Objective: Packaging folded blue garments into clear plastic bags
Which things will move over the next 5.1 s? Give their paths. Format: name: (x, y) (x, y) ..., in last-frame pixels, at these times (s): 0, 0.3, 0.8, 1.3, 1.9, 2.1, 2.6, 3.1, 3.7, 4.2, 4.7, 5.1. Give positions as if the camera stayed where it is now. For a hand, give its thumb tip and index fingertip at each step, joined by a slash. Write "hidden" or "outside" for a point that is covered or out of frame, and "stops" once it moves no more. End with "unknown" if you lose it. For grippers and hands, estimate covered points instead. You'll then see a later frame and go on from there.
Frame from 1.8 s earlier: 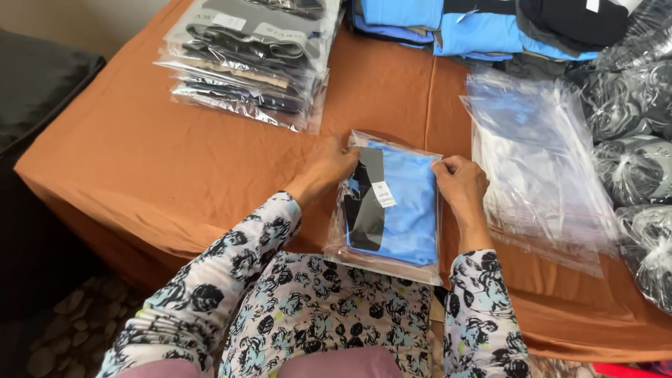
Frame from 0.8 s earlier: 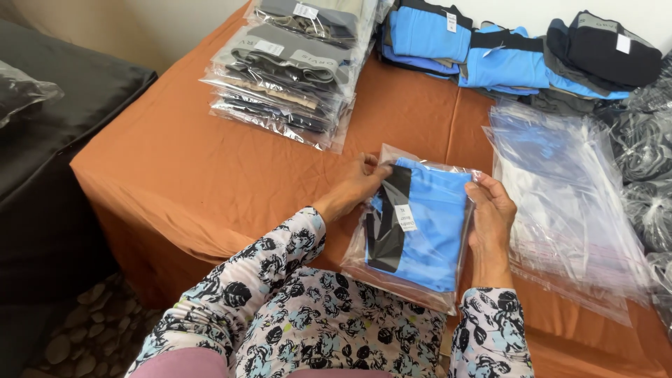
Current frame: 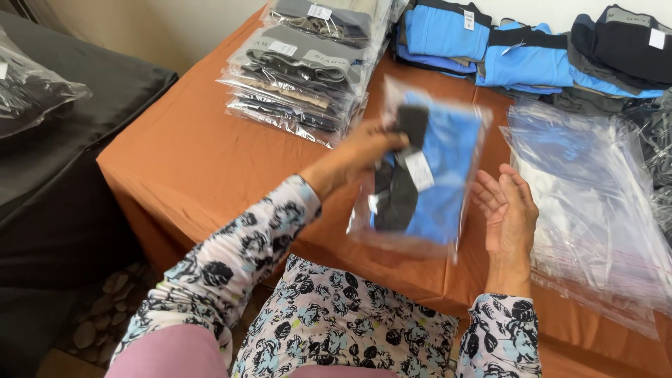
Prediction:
packaged blue boxer shorts with black waistband: (420, 170) (347, 29) (307, 41) (292, 46) stops
clear plastic bag: hidden hidden hidden hidden hidden hidden (602, 213) (592, 210) (578, 201) (550, 178) (512, 172) (493, 170)
left hand: (407, 142)/(408, 135) (308, 10)/(312, 16) (287, 22)/(264, 36) (362, 54)/(337, 27) (365, 66)/(341, 28) (413, 110)/(403, 64) (458, 206)/(455, 179) (457, 188)/(452, 175) (452, 176)/(448, 165) (456, 178)/(449, 154) (452, 212)/(447, 183) (429, 190)/(421, 176)
right hand: (508, 177)/(506, 168) (468, 207)/(477, 192) (427, 240)/(433, 224) (425, 246)/(428, 230) (427, 246)/(428, 232) (428, 243)/(429, 229) (540, 223)/(549, 214) (563, 209)/(566, 207) (586, 210)/(582, 204) (547, 209)/(545, 202) (557, 195)/(555, 187) (607, 196)/(590, 201)

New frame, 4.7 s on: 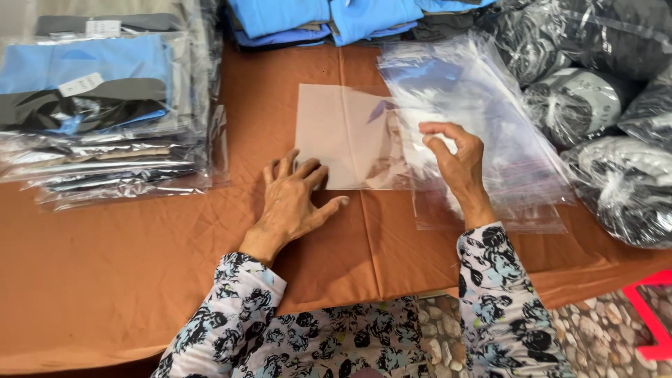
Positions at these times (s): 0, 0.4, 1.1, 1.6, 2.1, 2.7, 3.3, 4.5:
clear plastic bag: (373, 139) (361, 139) (347, 133) (343, 135) (334, 134) (335, 184) (322, 195) (431, 189)
left hand: (342, 202)/(326, 172) (316, 184)/(302, 173) (291, 152)/(286, 158) (312, 178)/(300, 163) (291, 170)/(290, 151) (401, 287)/(382, 243) (344, 300)/(343, 292) (339, 354)/(292, 304)
right hand: (425, 139)/(420, 132) (468, 116)/(459, 124) (432, 149)/(432, 137) (441, 143)/(447, 138) (431, 141)/(433, 139) (415, 237)/(431, 203) (373, 281)/(385, 246) (495, 271)/(486, 252)

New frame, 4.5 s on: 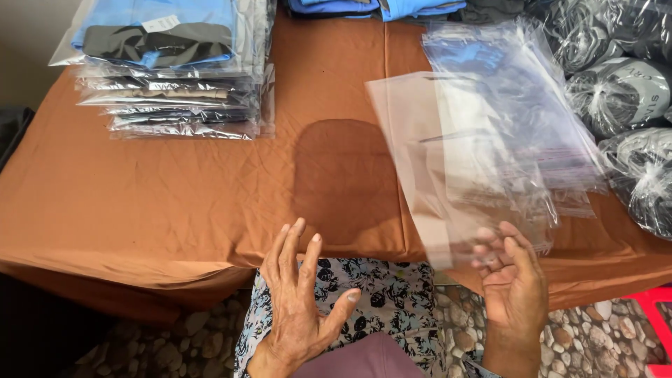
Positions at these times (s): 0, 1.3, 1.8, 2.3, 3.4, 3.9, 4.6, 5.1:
clear plastic bag: (457, 168) (387, 189) (373, 186) (363, 166) (351, 155) (351, 155) (339, 186) (333, 161)
folded blue boxer shorts with black waistband: (420, 7) (420, 7) (420, 7) (420, 7) (420, 7) outside (378, 38) (378, 239)
left hand: (356, 289)/(322, 236) (377, 265)/(378, 247) (330, 213)/(323, 211) (344, 218)/(338, 208) unknown
right hand: (510, 244)/(504, 226) (411, 263)/(399, 253) (436, 235)/(435, 225) (441, 203)/(453, 160) outside outside (440, 47)/(424, 40) (422, 259)/(404, 235)

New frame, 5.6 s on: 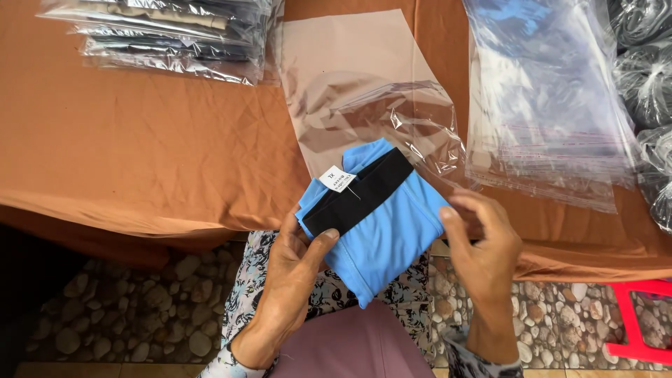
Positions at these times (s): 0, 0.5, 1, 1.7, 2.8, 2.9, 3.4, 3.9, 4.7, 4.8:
clear plastic bag: (368, 97) (368, 97) (368, 97) (368, 97) (368, 97) (368, 97) (368, 97) (378, 119) (398, 123) (400, 122)
folded blue boxer shorts with black waistband: (373, 218) (371, 222) (370, 221) (355, 223) (345, 211) (349, 209) (471, 225) (541, 238) (469, 243) (471, 239)
left hand: (334, 237)/(328, 198) (336, 241)/(326, 199) (336, 244)/(326, 201) (336, 245)/(323, 194) (352, 255)/(322, 191) (358, 258)/(326, 190) (368, 213)/(360, 176) (369, 204)/(366, 194) (421, 172)/(421, 163) (425, 166)/(426, 159)
right hand: (444, 214)/(454, 197) (406, 204)/(422, 185) (414, 206)/(427, 192) (406, 235)/(390, 193) (348, 271)/(360, 216) (365, 266)/(367, 216) (492, 252)/(498, 240) (557, 269)/(564, 247) (491, 274)/(505, 240) (492, 269)/(511, 232)

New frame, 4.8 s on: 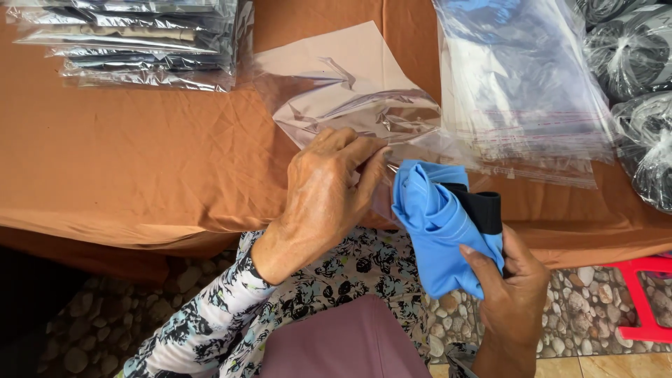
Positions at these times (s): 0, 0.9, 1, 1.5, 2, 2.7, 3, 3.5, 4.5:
clear plastic bag: (357, 116) (331, 125) (332, 119) (331, 141) (307, 148) (303, 149) (300, 151) (295, 148) (313, 148)
folded blue boxer shorts with black waistband: (446, 226) (412, 188) (406, 191) (373, 169) (353, 167) (337, 179) (344, 190) (337, 192) (345, 181)
left hand: (382, 157)/(382, 149) (402, 186)/(405, 176) (397, 180)/(399, 168) (418, 237)/(427, 219) (429, 269)/(442, 250) (331, 210)/(347, 186) (313, 207)/(339, 199) (295, 210)/(334, 199) (313, 234)/(265, 185)
right hand: (469, 254)/(485, 214) (435, 208)/(441, 157) (427, 210)/(430, 163) (399, 191)/(404, 139) (404, 172)/(402, 123) (362, 182)/(369, 134) (395, 175)/(382, 143) (321, 275)/(314, 199) (374, 224)/(346, 194)

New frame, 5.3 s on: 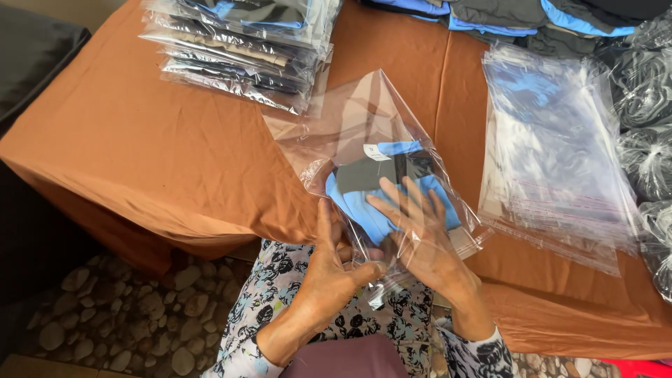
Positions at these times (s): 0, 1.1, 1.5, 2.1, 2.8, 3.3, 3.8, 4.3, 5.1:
clear plastic bag: (376, 178) (368, 185) (391, 198) (401, 199) (387, 200) (394, 202) (389, 206) (391, 204) (381, 209)
folded blue boxer shorts with black waistband: (391, 191) (385, 182) (419, 202) (425, 204) (421, 208) (419, 208) (414, 213) (411, 206) (407, 213)
left hand: (377, 272)/(321, 197) (398, 298)/(345, 209) (415, 308)/(429, 259) (368, 259)/(365, 198) (344, 261)/(355, 234) (376, 251)/(383, 266) (368, 248)/(374, 250) (364, 224)/(378, 235) (349, 222)/(378, 218)
right hand: (394, 233)/(370, 198) (442, 259)/(443, 228) (539, 283)/(528, 271) (505, 293)/(506, 282) (495, 285)/(500, 261) (473, 270)/(484, 262) (420, 256)/(425, 223) (420, 239)/(426, 212) (374, 271)/(393, 213)

